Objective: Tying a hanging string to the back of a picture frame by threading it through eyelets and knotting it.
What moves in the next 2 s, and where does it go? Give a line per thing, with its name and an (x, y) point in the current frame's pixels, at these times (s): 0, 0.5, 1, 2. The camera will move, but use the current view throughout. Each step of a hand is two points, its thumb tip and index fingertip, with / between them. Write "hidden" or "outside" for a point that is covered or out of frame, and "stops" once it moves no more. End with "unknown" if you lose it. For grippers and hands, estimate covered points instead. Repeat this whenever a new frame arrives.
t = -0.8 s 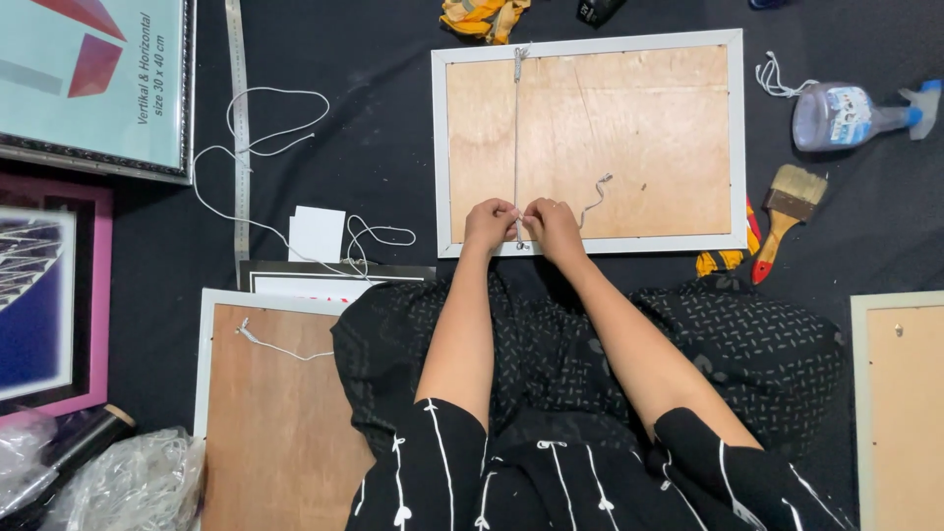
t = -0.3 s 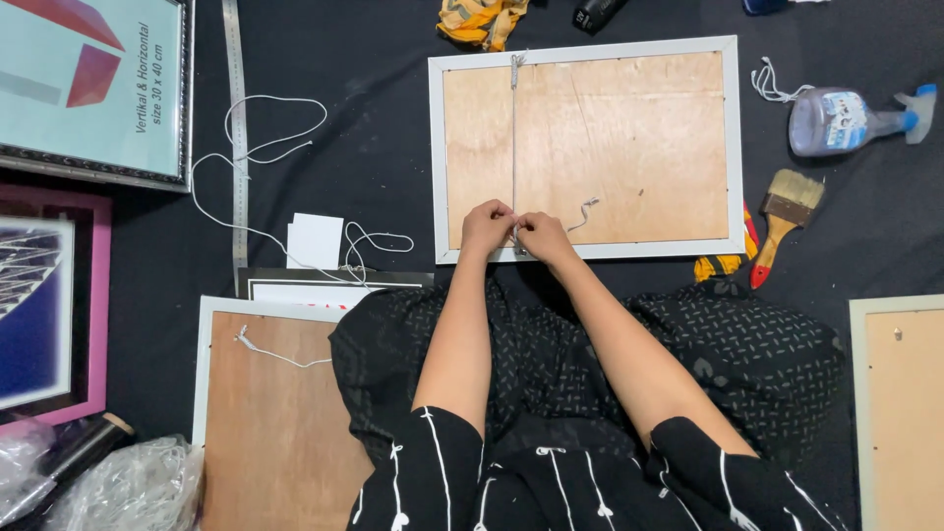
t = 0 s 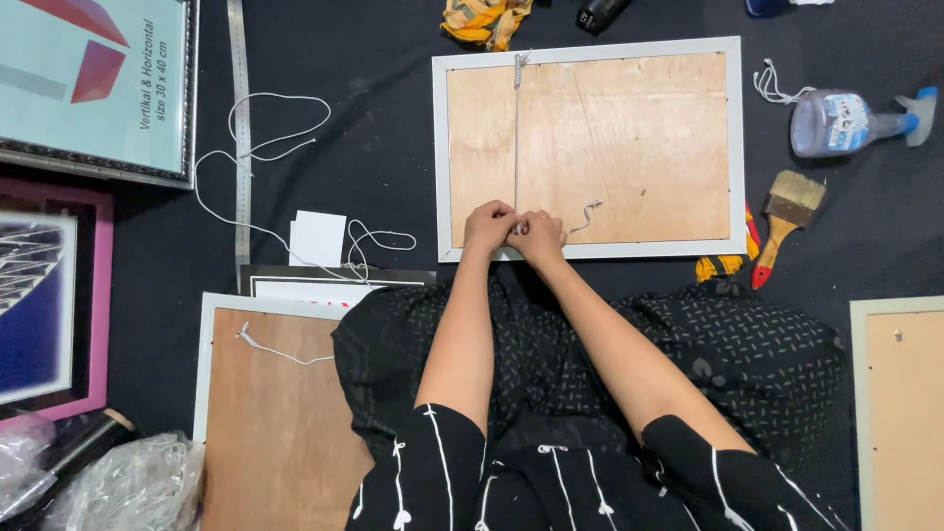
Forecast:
right hand: (504, 239)/(520, 235) (521, 230)/(527, 233) (538, 225)/(543, 237) (579, 181)/(586, 181)

